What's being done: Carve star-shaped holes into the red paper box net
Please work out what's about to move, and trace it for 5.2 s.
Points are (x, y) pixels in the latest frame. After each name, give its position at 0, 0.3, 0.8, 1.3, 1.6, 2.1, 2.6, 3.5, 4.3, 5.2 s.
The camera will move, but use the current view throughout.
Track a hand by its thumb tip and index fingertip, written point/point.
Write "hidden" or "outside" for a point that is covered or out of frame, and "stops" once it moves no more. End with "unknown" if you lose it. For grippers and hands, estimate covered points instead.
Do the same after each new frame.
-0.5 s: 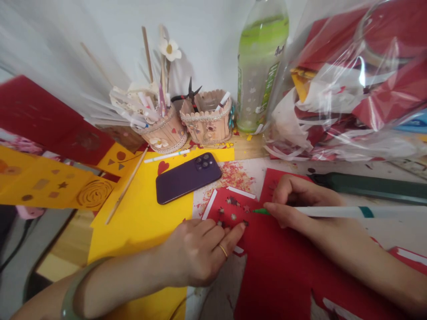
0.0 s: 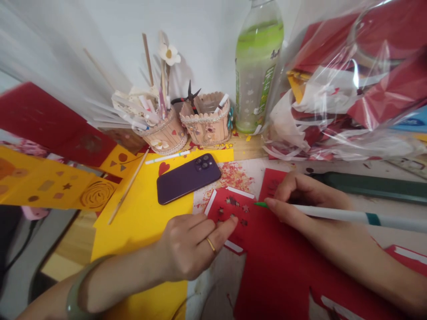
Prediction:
white pen with green tip: (346, 215) (348, 219) (317, 246) (306, 245) (302, 244) (295, 243) (293, 243) (294, 245) (293, 247) (287, 246)
left hand: (222, 232)/(236, 219) (212, 223)/(225, 212) (226, 246)/(217, 254) (226, 246)/(229, 244) (229, 245)/(223, 250) (226, 242)/(218, 250) (224, 242)/(220, 249) (223, 244)/(221, 249) (223, 240)/(217, 253) (224, 240)/(216, 253)
right hand: (268, 197)/(283, 209) (269, 200)/(287, 214) (252, 231)/(271, 245) (249, 231)/(266, 245) (248, 233)/(264, 246) (247, 230)/(262, 245) (248, 231)/(263, 245) (255, 240)/(263, 246) (253, 240)/(262, 247) (248, 232)/(261, 248)

